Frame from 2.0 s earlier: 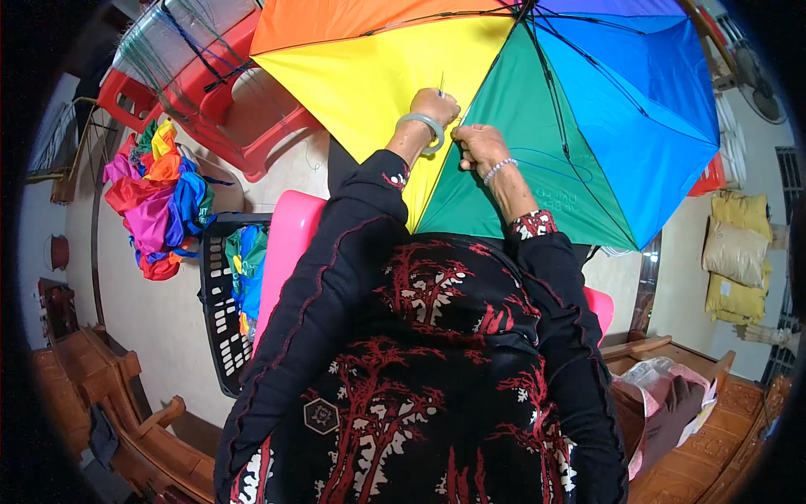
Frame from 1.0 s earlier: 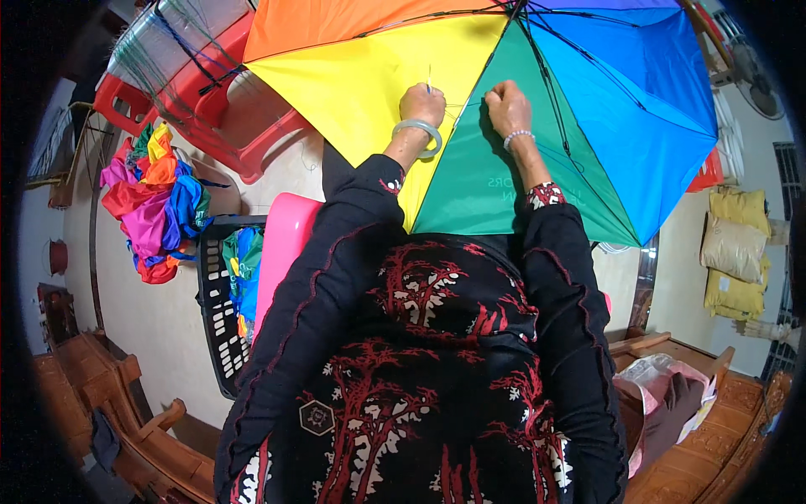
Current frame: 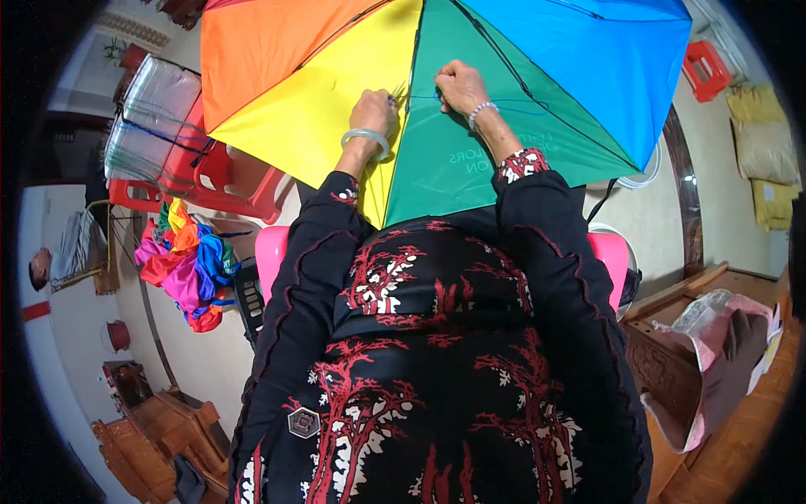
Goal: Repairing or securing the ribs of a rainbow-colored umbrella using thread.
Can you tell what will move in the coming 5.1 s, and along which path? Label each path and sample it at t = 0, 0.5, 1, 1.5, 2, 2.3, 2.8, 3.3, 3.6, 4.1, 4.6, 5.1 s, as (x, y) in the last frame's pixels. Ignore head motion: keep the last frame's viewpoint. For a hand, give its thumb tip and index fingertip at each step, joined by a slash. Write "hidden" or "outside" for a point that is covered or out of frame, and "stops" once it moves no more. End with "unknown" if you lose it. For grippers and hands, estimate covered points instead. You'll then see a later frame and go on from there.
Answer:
blue-handled thread snips: (392, 100) (360, 85) (379, 106) (367, 108) (375, 109) (380, 101) (370, 99) (372, 102) (385, 98) (392, 95) (400, 96) (390, 97)
needle with blue thread: (436, 96) (430, 95) (431, 93) (428, 92) (428, 92) (429, 92) (428, 91) (424, 88) (405, 93) (403, 80) (390, 84) (437, 83)
left hand: (391, 104)/(385, 104) (384, 97)/(377, 101) (396, 113)/(397, 123) (380, 103)/(390, 109) (390, 100)/(396, 112) (396, 93)/(397, 108) (386, 99)/(390, 109) (386, 100)/(393, 105) (390, 100)/(395, 104) (402, 100)/(410, 102) (414, 93)/(417, 98) (402, 96)/(407, 105)
right hand: (437, 77)/(439, 79) (434, 77)/(435, 80) (432, 77)/(434, 80) (431, 78)/(433, 80) (432, 79)/(433, 81) (432, 78)/(433, 81) (432, 80)/(435, 83) (424, 76)/(425, 77) (407, 94)/(410, 87) (404, 75)/(406, 77) (387, 75)/(391, 75) (437, 74)/(439, 77)

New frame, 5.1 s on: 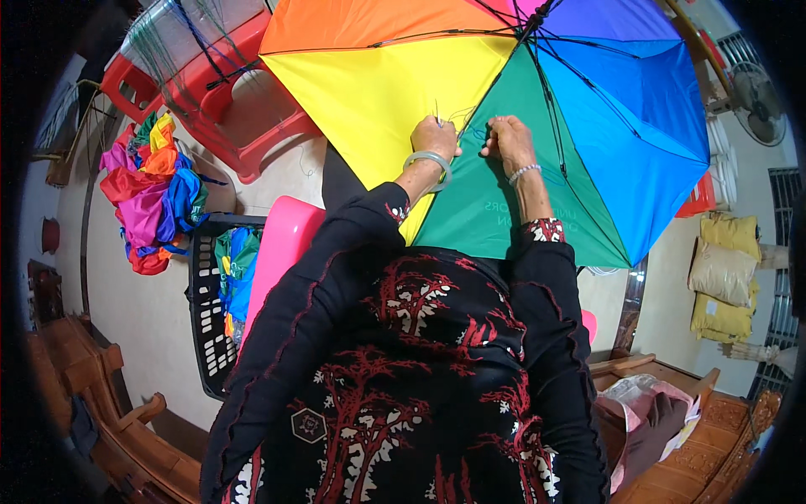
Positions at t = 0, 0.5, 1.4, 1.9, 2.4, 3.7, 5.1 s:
needle with blue thread: (486, 126) (495, 136) (474, 128) (487, 121) (485, 121) (482, 119) (463, 130)
right hand: (492, 119)/(490, 122) (508, 115)/(507, 114) (485, 120)/(487, 119) (503, 113)/(502, 113) (495, 117)/(491, 116) (485, 121)/(484, 121) (468, 134)/(466, 133)

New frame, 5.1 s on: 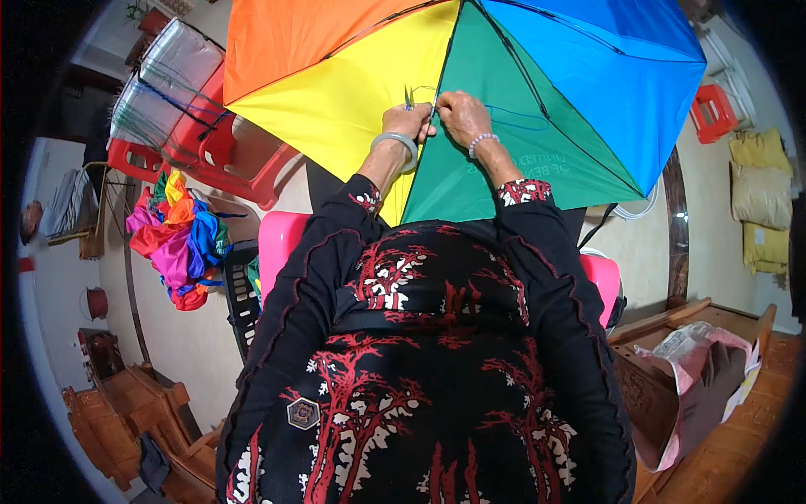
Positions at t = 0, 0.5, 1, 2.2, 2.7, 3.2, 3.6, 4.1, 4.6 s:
blue-handled thread snips: (409, 102) (396, 105) (390, 104) (387, 105) (389, 101) (394, 95) (396, 96) (407, 97) (410, 98)
left hand: (429, 108)/(427, 117) (411, 106)/(416, 113) (406, 106)/(412, 114) (403, 105)/(410, 114) (405, 101)/(411, 111) (409, 99)/(413, 108) (413, 99)/(416, 106) (423, 101)/(424, 110) (423, 104)/(428, 110)

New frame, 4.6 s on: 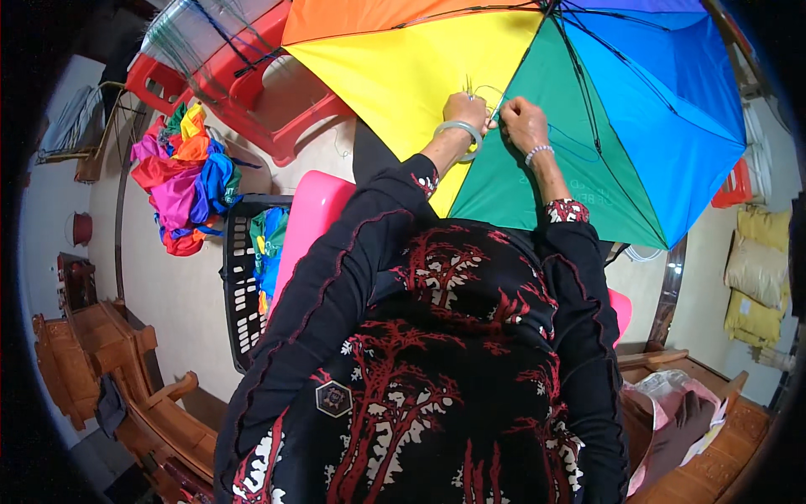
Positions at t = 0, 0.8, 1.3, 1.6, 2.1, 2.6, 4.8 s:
needle with blue thread: (500, 111) (512, 112) (513, 109) (509, 106) (489, 113) (487, 114) (587, 155)
right hand: (504, 107)/(504, 112) (517, 110)/(518, 113) (520, 110)/(521, 112) (509, 108)/(513, 111) (499, 115)/(502, 112) (498, 117)/(501, 116) (746, 126)/(739, 119)

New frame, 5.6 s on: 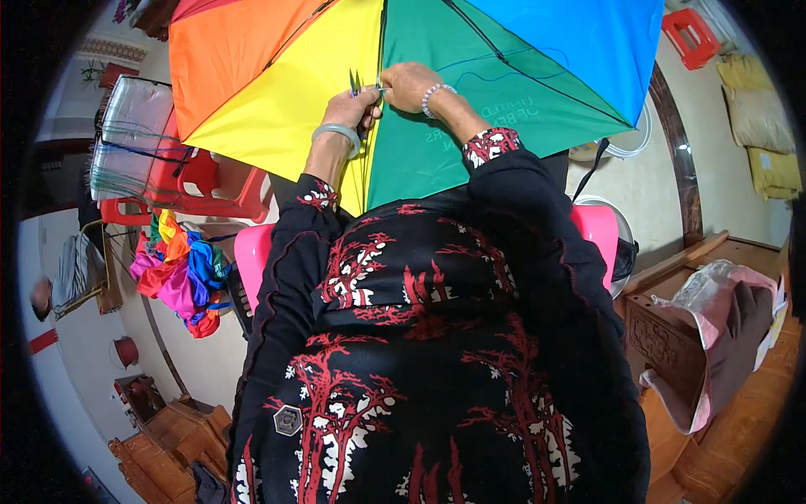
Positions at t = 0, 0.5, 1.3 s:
needle with blue thread: (382, 88) (394, 63) (388, 83)
right hand: (394, 86)/(395, 83) (397, 63)/(399, 64) (393, 80)/(395, 78)

